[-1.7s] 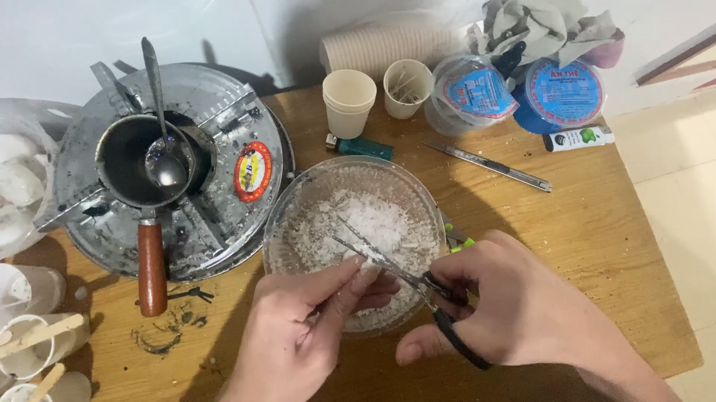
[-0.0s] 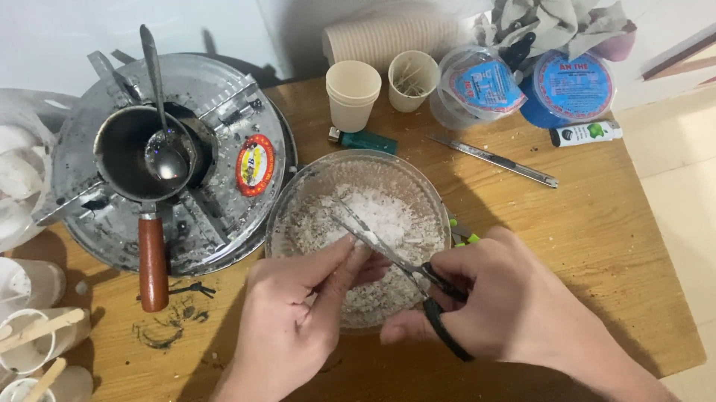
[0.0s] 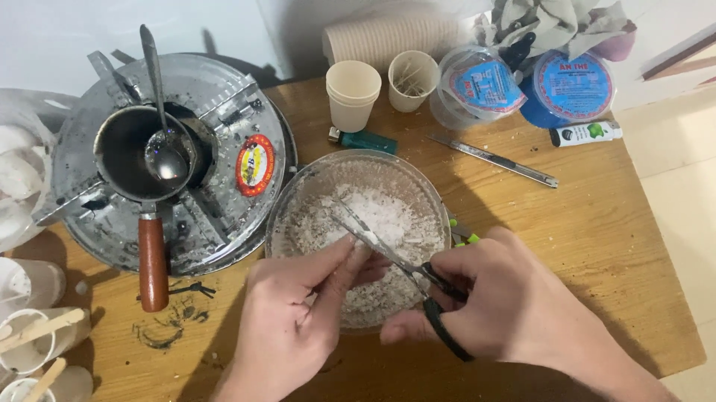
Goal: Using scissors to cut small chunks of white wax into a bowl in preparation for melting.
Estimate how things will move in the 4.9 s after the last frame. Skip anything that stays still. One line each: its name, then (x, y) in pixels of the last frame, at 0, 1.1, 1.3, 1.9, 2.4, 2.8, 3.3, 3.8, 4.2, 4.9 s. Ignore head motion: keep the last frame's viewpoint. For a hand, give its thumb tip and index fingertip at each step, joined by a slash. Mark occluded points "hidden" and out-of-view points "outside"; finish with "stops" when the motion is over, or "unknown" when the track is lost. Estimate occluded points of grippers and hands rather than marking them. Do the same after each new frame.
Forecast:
black-handled scissors: (409, 271) (404, 263) (404, 256) (416, 278) (420, 276) (418, 275) (409, 267) (404, 258) (433, 250) (446, 224)
small white wax chunk: (364, 241) (362, 237) (370, 238) (371, 253) (375, 256) (370, 249) (350, 236) (362, 238) (352, 235) (336, 212)
left hand: (362, 255)/(376, 267) (359, 266)/(361, 245) (365, 264)/(371, 241) (355, 270)/(360, 287) (354, 266)/(357, 286) (351, 264)/(335, 302) (346, 254)/(368, 267) (351, 262)/(362, 246) (354, 250)/(376, 247) (309, 203)/(355, 209)
right hand: (381, 333)/(477, 305) (381, 311)/(478, 301) (385, 311)/(488, 297) (392, 351)/(488, 313) (398, 349)/(488, 310) (399, 333)/(496, 304) (390, 326)/(485, 303) (392, 308)/(483, 289) (400, 307)/(478, 292) (420, 273)/(500, 253)

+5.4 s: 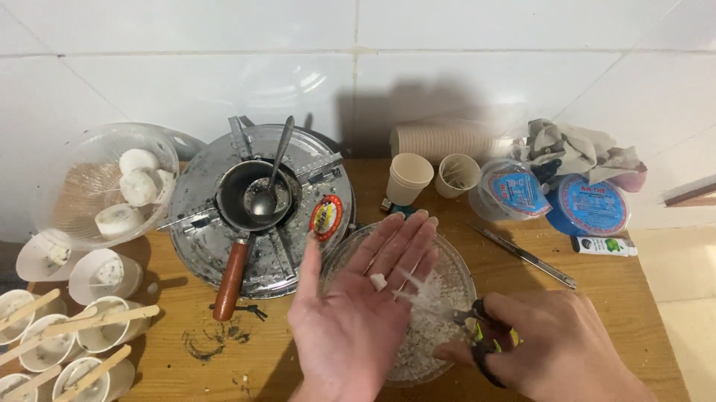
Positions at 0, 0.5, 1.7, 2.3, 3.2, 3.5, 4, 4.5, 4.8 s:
black-handled scissors: (456, 317) (443, 326) (471, 336) (451, 343) (451, 339) (447, 340) (440, 331) stops
small white wax chunk: (378, 281) (381, 289) hidden (401, 317) (404, 308) (403, 308) (394, 302) stops
left hand: (319, 237)/(399, 227) (312, 250)/(400, 223) (416, 333)/(404, 330) (395, 328)/(401, 341) (387, 314)/(387, 326) (390, 318)/(391, 313) (385, 308)/(386, 313) (380, 309)/(387, 319) (375, 312)/(387, 317)
right hand: (443, 348)/(509, 343) (437, 361)/(509, 357) (449, 397)/(510, 370) (433, 383)/(512, 371) (432, 392)/(505, 369) (431, 384)/(504, 369) (429, 371)/(501, 362) (427, 369)/(499, 357) (428, 358)/(499, 354)

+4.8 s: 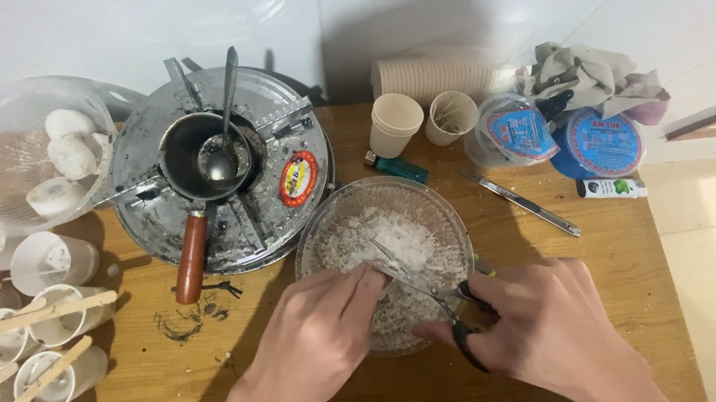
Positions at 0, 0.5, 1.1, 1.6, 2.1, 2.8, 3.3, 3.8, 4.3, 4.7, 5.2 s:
black-handled scissors: (436, 295) (433, 289) (427, 285) (424, 281) (447, 275) (433, 282) (432, 277) (438, 280) (432, 287) (427, 282) (438, 288)
small white wax chunk: (383, 269) (378, 261) (378, 261) (382, 266) (383, 264) (375, 256) (368, 251) (375, 256) (383, 267) (369, 252) (377, 263)
left hand: (359, 282)/(373, 287) (337, 294)/(362, 301) (341, 282)/(371, 295) (376, 269)/(372, 303) (352, 272)/(369, 288) (350, 269)/(363, 304) (331, 276)/(355, 293) (360, 267)/(369, 280) (357, 280)/(371, 299) (355, 268)/(364, 267) (356, 285)/(369, 268)
right hand: (421, 323)/(498, 315) (421, 317)/(494, 314) (412, 312)/(488, 316) (402, 314)/(486, 313) (423, 331)/(508, 312) (421, 322)/(501, 302) (422, 312)/(504, 308) (420, 321)/(504, 310) (415, 332)/(500, 309) (416, 320)/(504, 306) (416, 348)/(507, 322)

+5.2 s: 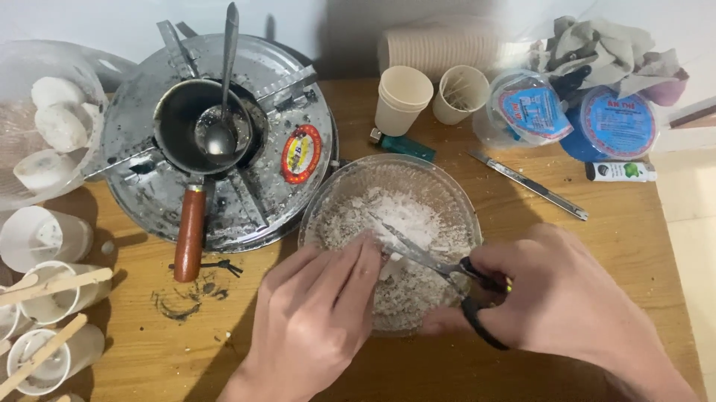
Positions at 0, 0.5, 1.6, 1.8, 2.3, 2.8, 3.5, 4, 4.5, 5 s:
black-handled scissors: (442, 270) (440, 276) (431, 275) (433, 275) (429, 265) (433, 263) (436, 267) (435, 271) (435, 268) (432, 264)
left hand: (362, 266)/(375, 248) (355, 267)/(370, 275) (370, 265)/(375, 266) (371, 261)/(369, 274) (353, 244)/(360, 269) (344, 257)/(365, 243) (356, 257)/(366, 274) (367, 257)/(365, 276) (347, 255)/(365, 270) (359, 253)/(365, 255)
right hand: (419, 330)/(512, 304) (424, 323)/(511, 300) (415, 322)/(504, 299) (419, 320)/(509, 299) (421, 309)/(505, 290) (427, 305)/(503, 285) (430, 309)/(512, 291) (422, 325)/(504, 295) (424, 310)/(507, 288) (425, 305)/(507, 285)

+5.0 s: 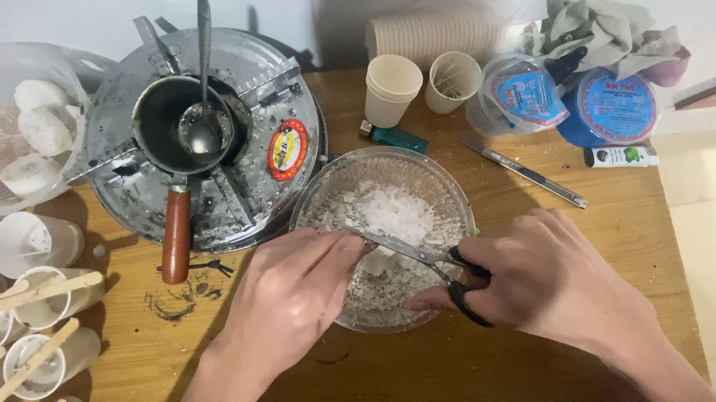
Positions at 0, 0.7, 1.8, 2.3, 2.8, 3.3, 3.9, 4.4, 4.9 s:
black-handled scissors: (427, 259) (425, 261) (426, 255) (446, 258) (454, 278) (459, 272) (460, 279) (459, 279) (463, 286)
small white wax chunk: (366, 236) (371, 237) (394, 253) (380, 242) (389, 251) (395, 246) (391, 253) (392, 252) (395, 260)
left hand: (349, 251)/(355, 252) (352, 250)/(354, 265) (397, 255)/(387, 296) (374, 247)/(396, 266) (375, 254)/(387, 263) (371, 257)/(388, 260) (342, 264)/(380, 264) (359, 259)/(387, 263) (351, 256)/(383, 267)
right hand: (422, 301)/(505, 279) (417, 308)/(507, 281) (417, 309)/(496, 279) (427, 325)/(501, 285) (439, 348)/(515, 288) (436, 331)/(515, 298) (447, 348)/(521, 286) (446, 350)/(521, 287) (464, 363)/(524, 291)

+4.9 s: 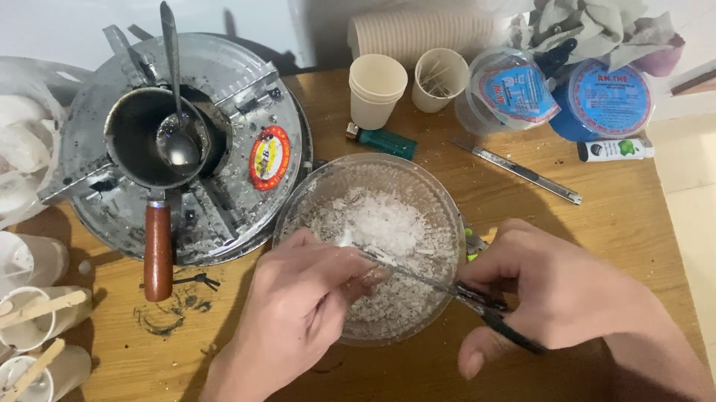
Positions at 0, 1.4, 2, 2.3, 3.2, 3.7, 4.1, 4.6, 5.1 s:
black-handled scissors: (455, 291) (455, 312) (436, 280) (458, 251) (442, 287) (480, 274) (479, 303) (490, 301) (477, 263)
small white wax chunk: (381, 271) (387, 295) (378, 251) (363, 229) hidden hidden hidden hidden hidden
left hand: (337, 268)/(368, 279) (380, 286)/(378, 284) (378, 254)/(379, 257) (350, 245)/(356, 226) (333, 277)/(321, 251) (366, 325)/(340, 283) (368, 314)/(361, 300) (381, 323)/(377, 302) (370, 280)/(375, 280)
right hand: (458, 372)/(518, 295) (457, 383)/(514, 314) (410, 342)/(497, 298) (429, 302)/(483, 291) (528, 258)/(538, 309) (491, 327)/(557, 297) (482, 360)/(547, 295) (505, 364)/(555, 296) (449, 302)/(517, 279)

